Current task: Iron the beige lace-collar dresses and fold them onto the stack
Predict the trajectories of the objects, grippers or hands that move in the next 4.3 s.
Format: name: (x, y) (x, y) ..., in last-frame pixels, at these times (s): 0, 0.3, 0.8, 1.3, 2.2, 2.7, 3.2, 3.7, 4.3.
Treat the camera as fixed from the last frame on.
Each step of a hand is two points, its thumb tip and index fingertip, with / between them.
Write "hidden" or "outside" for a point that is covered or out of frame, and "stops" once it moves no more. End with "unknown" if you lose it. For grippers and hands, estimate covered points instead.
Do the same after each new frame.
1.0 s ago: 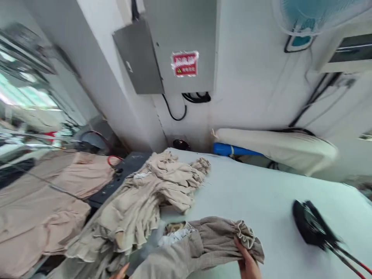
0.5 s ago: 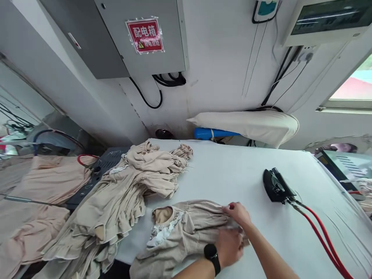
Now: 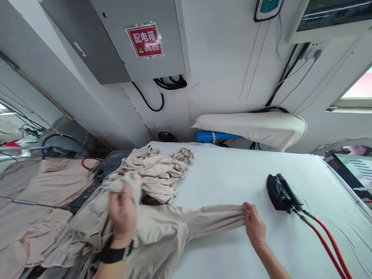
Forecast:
beige lace-collar dress: (166, 232) (191, 232) (199, 233) (210, 228) (210, 245) (213, 240) (213, 244) (201, 244) (203, 238)
black steam iron with red hoses: (281, 193) (281, 193) (281, 193) (281, 193) (281, 193) (281, 193) (273, 193) (232, 235) hidden
left hand: (131, 193)/(132, 187) (223, 217)/(227, 213) (196, 217)/(195, 212) (206, 215)/(210, 212) (215, 222)/(212, 225) (212, 224)/(211, 224) (212, 224)/(212, 223) (198, 222)/(197, 220) (197, 218)/(199, 211)
right hand: (245, 209)/(243, 206) (287, 232)/(287, 227) (255, 250)/(253, 245) (274, 234)/(272, 231) (232, 231)/(230, 231) (283, 216)/(287, 208) (261, 181)/(268, 187) (222, 224)/(233, 230) unknown

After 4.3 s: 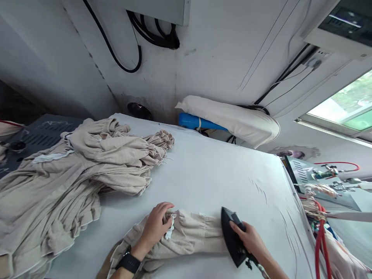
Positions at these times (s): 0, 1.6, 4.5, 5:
beige lace-collar dress: (177, 239) (191, 239) (202, 221) (200, 230)
left hand: (171, 217)/(175, 209) (175, 220)/(171, 213) (163, 178)/(169, 172) (157, 247)/(154, 256)

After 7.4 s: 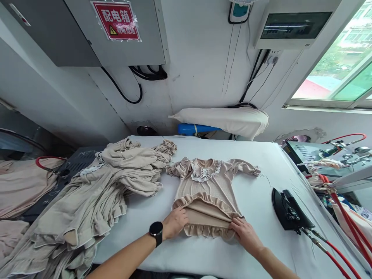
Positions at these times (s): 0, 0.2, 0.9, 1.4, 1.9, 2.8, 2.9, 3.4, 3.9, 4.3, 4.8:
beige lace-collar dress: (206, 194) (206, 194) (208, 192) (208, 193) (207, 187) (209, 186) (209, 187) (209, 188) (209, 194) (212, 195) (210, 201)
left hand: (186, 223)/(185, 224) (186, 229)/(184, 231) (201, 221)/(203, 221) (207, 232)/(210, 229) (220, 224)/(218, 223) (231, 226)/(238, 222) (227, 219)/(231, 215) (229, 228)/(229, 228) (219, 233)/(220, 236) (200, 218)/(207, 212) (176, 225)/(181, 213)
right hand: (237, 229)/(230, 229) (235, 233)/(230, 235) (218, 222)/(216, 223) (220, 244)/(211, 231) (246, 228)/(248, 237) (254, 236)/(246, 224) (254, 235)/(246, 224) (255, 234)/(249, 228) (255, 238)/(248, 228) (228, 230)/(225, 231) (192, 239)/(192, 226)

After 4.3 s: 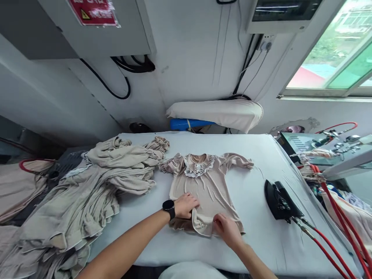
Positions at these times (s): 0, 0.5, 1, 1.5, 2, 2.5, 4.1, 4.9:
beige lace-collar dress: (205, 192) (203, 198) (202, 201) (203, 202) (203, 201) (201, 203) (203, 201) (204, 199)
left hand: (192, 215)/(199, 209) (168, 224)/(174, 212) (164, 223)/(165, 214) (163, 225)/(164, 220) (164, 218)/(168, 214) (162, 226)/(167, 218) (154, 231)/(158, 230) (162, 226)/(158, 228)
right hand: (220, 225)/(217, 226) (184, 236)/(185, 223) (184, 224)/(189, 225) (189, 228)/(189, 228) (183, 235)/(181, 231) (177, 227)/(179, 230) (181, 237)/(177, 241) (282, 196)/(285, 192)

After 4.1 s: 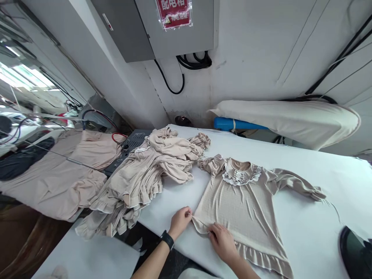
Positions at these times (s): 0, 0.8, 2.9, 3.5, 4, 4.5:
beige lace-collar dress: (241, 211) (241, 209) (234, 200) (232, 239) (241, 228) (247, 219)
left hand: (188, 218)/(191, 218) (195, 217)/(192, 217) (198, 202)/(198, 197) unknown
right hand: (212, 236)/(208, 238) outside (273, 226)/(275, 232) (294, 224)/(298, 233) (272, 219)/(279, 216) (263, 199)/(263, 198)

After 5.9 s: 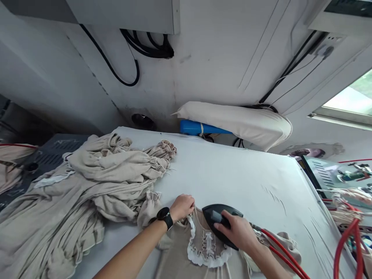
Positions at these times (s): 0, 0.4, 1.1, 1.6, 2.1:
beige lace-collar dress: (202, 263) (193, 262) (186, 259) (185, 262) (186, 264)
black steam iron with red hoses: (223, 223) (204, 225) (214, 207) stops
left hand: (192, 206)/(193, 208) (190, 201)/(190, 204) (168, 204)/(170, 207) (175, 207)/(176, 210) (177, 201)/(176, 206)
right hand: (216, 223)/(221, 220) (196, 229)/(201, 226) (189, 219)/(187, 213) (187, 221)/(180, 210) (191, 224)/(183, 212)

